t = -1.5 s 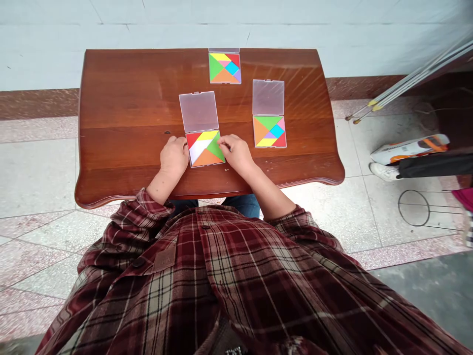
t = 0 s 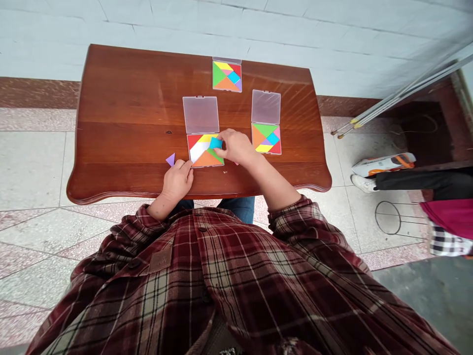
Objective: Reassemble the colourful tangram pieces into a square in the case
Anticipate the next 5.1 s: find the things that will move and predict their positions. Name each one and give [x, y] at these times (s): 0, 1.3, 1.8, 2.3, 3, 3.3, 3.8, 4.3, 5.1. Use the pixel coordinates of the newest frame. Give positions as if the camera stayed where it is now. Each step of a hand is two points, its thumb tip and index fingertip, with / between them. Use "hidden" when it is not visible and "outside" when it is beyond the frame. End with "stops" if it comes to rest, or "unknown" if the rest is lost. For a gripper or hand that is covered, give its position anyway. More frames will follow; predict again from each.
blue square tangram piece: [216, 143] [197, 151] stops
small pink triangle tangram piece: hidden hidden hidden hidden [236, 160] [233, 161] [233, 161] [233, 160] [205, 143]
left hand: [190, 171]/[191, 165] [191, 171]/[193, 166] [190, 171]/[192, 165] [190, 171]/[192, 165] [189, 171]/[191, 162] [191, 164]/[193, 159] [196, 153]/[202, 147] [193, 151]/[200, 147] [187, 176]/[192, 170]
right hand: [217, 150]/[218, 143] [197, 156]/[198, 148] [201, 152]/[201, 143] [197, 154]/[202, 146] [238, 163]/[235, 155] [233, 167]/[231, 160] [233, 166]/[232, 162] [234, 166]/[233, 163] [208, 148]/[207, 145]

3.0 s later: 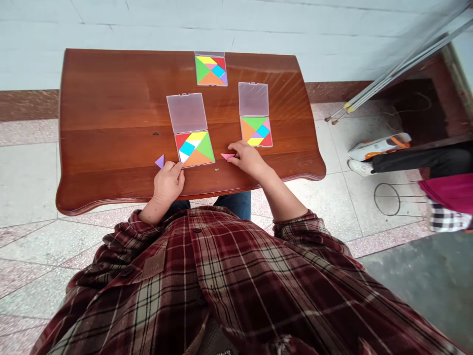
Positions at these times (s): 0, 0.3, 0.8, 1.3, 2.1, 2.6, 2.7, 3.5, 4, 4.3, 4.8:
small pink triangle tangram piece: [227, 157] [224, 158] [225, 158] [224, 157] [194, 143] stops
small purple triangle tangram piece: [160, 162] [160, 162] [160, 162] [160, 162] [160, 162] [160, 162] [160, 162] [162, 163] [182, 158] stops
left hand: [181, 172]/[183, 163] [182, 165]/[184, 159] [187, 153]/[193, 146] [183, 152]/[191, 146] [179, 177]/[184, 171] [179, 178]/[184, 172] [179, 178]/[185, 173] [163, 168]/[161, 164] [177, 156]/[176, 157] [178, 157]/[177, 160] [179, 154]/[181, 153]
right hand: [231, 160]/[227, 152] [226, 164]/[223, 157] [226, 163]/[224, 159] [226, 163]/[225, 160] [199, 147]/[197, 144] [207, 135]/[200, 138] [207, 139]/[201, 142] [224, 157]/[219, 159] stops

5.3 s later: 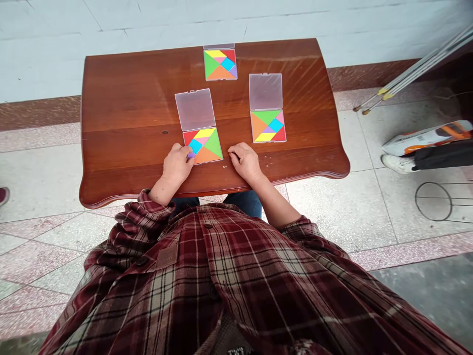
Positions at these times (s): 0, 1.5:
right hand: [232, 153]/[226, 155] [224, 160]/[219, 157]

